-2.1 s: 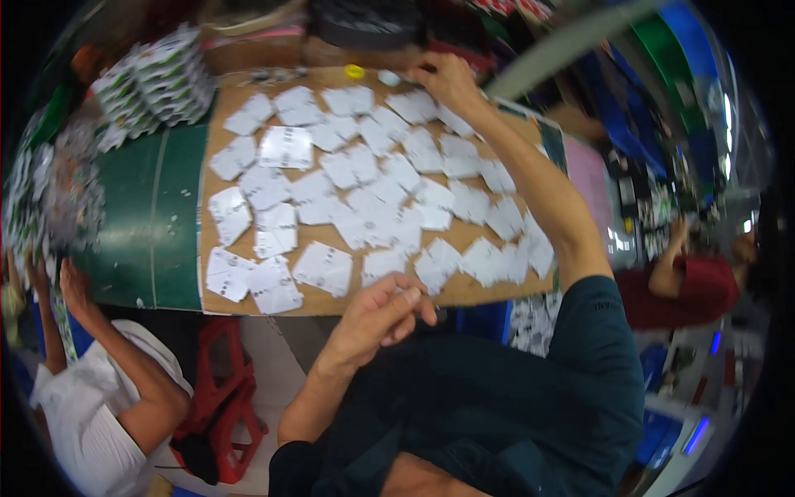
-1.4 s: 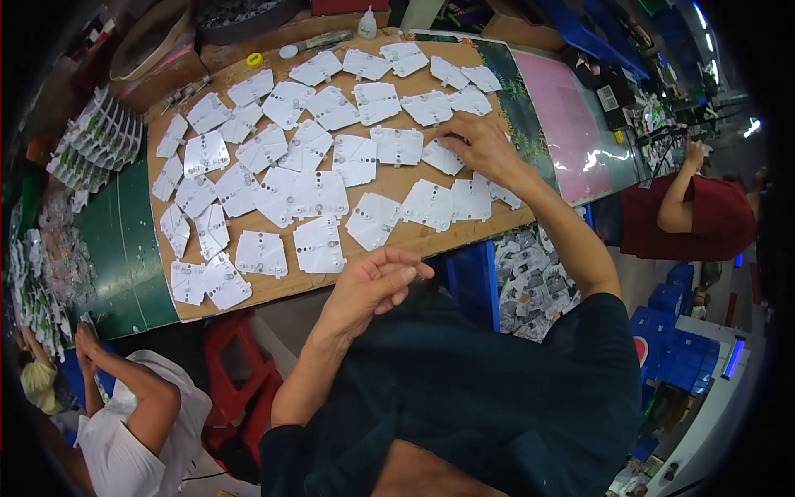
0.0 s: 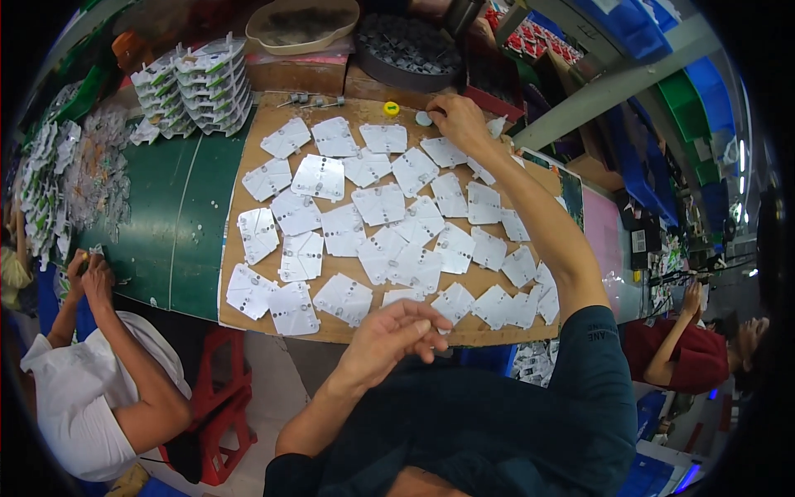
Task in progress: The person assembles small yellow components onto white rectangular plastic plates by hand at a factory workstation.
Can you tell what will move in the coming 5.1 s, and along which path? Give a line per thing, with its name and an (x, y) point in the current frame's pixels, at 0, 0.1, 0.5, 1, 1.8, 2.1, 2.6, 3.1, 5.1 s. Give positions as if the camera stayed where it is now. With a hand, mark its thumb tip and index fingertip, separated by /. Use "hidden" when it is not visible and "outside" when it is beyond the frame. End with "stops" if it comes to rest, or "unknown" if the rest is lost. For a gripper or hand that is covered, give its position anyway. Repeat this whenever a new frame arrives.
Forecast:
bunch of tiny metal springs: hidden hidden hidden hidden hidden (474, 290) (429, 264) hidden hidden
left hand: (424, 322)/(437, 315) (420, 333)/(432, 327) (426, 350)/(440, 343) (462, 376)/(470, 365) (467, 353)/(474, 343) (465, 288)/(470, 276) (421, 270)/(438, 268) (413, 308)/(425, 298) (441, 337)/(451, 349)
right hand: (433, 114)/(433, 109) (428, 117)/(427, 113) (432, 118)/(433, 114) (556, 202)/(555, 197) (550, 191)/(549, 183) (489, 298)/(488, 280) (456, 250)/(451, 236) (429, 117)/(427, 112) (469, 74)/(470, 82)

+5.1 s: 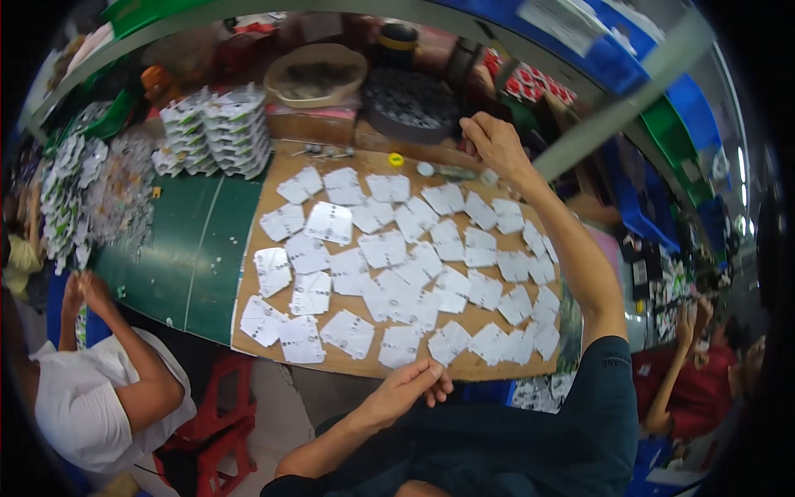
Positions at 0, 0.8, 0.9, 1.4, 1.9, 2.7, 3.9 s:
bunch of tiny metal springs: hidden hidden hidden (333, 175) (405, 260) (436, 291) hidden
left hand: (439, 368)/(448, 380) (394, 354)/(406, 356) (392, 353)/(404, 355) (314, 184)/(326, 172) (408, 266)/(415, 251) (431, 292)/(435, 293) (415, 340)/(434, 332)
right hand: (467, 126)/(469, 133) (343, 59)/(344, 56) (349, 54)/(350, 53) (352, 169)/(349, 161) (418, 246)/(421, 241) (447, 279)/(446, 287) (433, 165)/(433, 161)

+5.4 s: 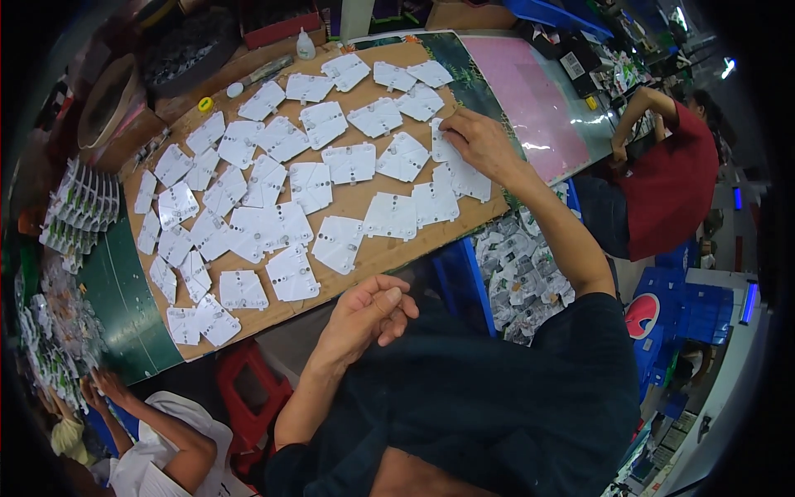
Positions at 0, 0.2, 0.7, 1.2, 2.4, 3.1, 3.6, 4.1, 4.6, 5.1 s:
bunch of tiny metal springs: hidden hidden hidden hidden hidden (368, 238) (381, 226) (381, 208) (385, 210) (355, 209)
left hand: (394, 290)/(407, 289) (391, 285)/(402, 285) (373, 235)/(381, 227) (391, 254)/(397, 244) (403, 266)/(409, 257) (377, 238)/(378, 228) (375, 222)/(388, 228) (378, 211)/(384, 212) (380, 210)/(387, 213) (352, 202)/(368, 196)
right hand: (450, 133)/(448, 127) (446, 136)/(443, 130) (400, 221)/(397, 216) (430, 134)/(425, 126) (445, 138)/(441, 130) (377, 222)/(387, 247) (405, 222)/(393, 220) (401, 220)/(391, 207) (405, 214)/(395, 210) (392, 184)/(397, 179)

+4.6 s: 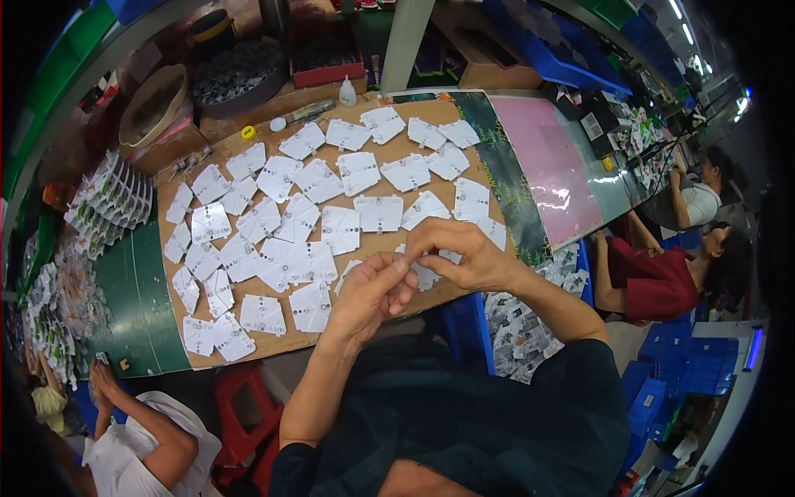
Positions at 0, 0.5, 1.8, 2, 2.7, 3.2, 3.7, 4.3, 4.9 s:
bunch of tiny metal springs: (406, 261) (379, 257) hidden hidden hidden hidden hidden hidden hidden
left hand: (402, 260)/(408, 264) (377, 250)/(392, 246) (400, 298)/(414, 292) (393, 310)/(403, 301) (334, 333)/(353, 328) (363, 345)/(381, 340) (397, 335)/(415, 336) (395, 325)/(415, 326) (399, 301)/(387, 269)
right hand: (424, 266)/(415, 262) (415, 239)/(420, 234) (460, 112)/(462, 108) (427, 111)/(427, 106) (287, 116)/(286, 113) (325, 99)/(330, 94) (452, 109)/(451, 104) (443, 112)/(439, 111) (391, 291)/(408, 313)

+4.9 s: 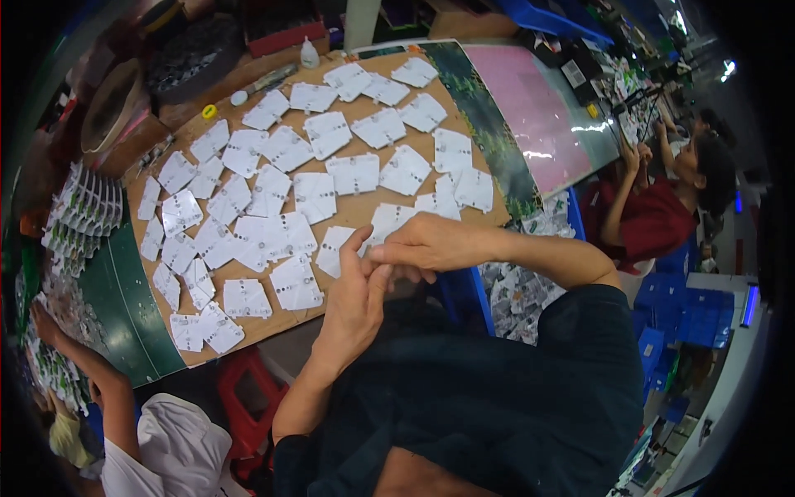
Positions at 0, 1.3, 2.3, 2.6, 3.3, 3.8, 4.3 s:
white plastic plate: (437, 205) (418, 220) (408, 219) stops
left hand: (386, 266)/(370, 233) (422, 268)/(416, 220) (426, 257)/(426, 207) (433, 264)/(437, 261) (369, 315)/(380, 306) (347, 322)/(358, 309) (361, 324)/(372, 315)
right hand: (376, 256)/(397, 277) (478, 202)/(479, 191) (498, 196)/(499, 187) (501, 197)/(500, 189) (264, 98)/(264, 91) (249, 87)/(248, 82) (300, 116)/(306, 103)

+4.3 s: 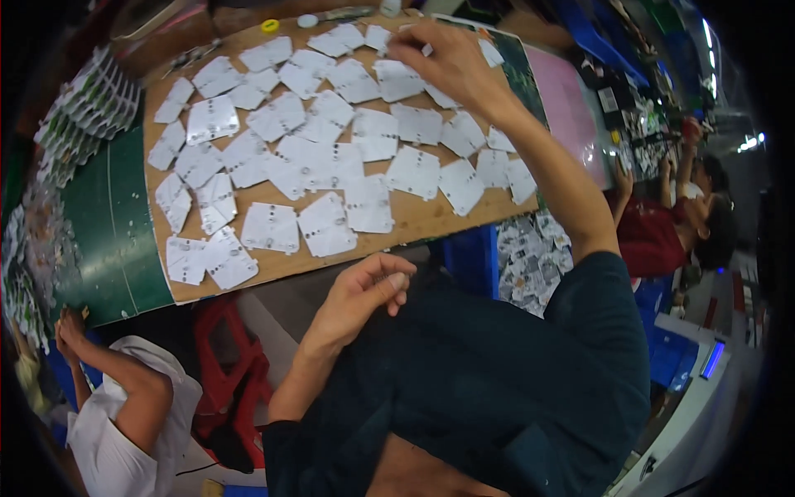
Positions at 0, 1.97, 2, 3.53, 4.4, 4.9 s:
bunch of tiny metal springs: hidden (423, 220) (424, 221) hidden (422, 237) (428, 233)
left hand: (400, 277)/(412, 270) (414, 218)/(423, 224) (417, 220)/(425, 227) (392, 257)/(404, 245) (418, 238)/(422, 222) (420, 236)/(423, 222)
right hand: (397, 53)/(401, 44) (444, 219)/(439, 215) (445, 218)/(440, 215) (400, 48)/(401, 42) (468, 202)/(468, 192) (440, 223)/(433, 242)

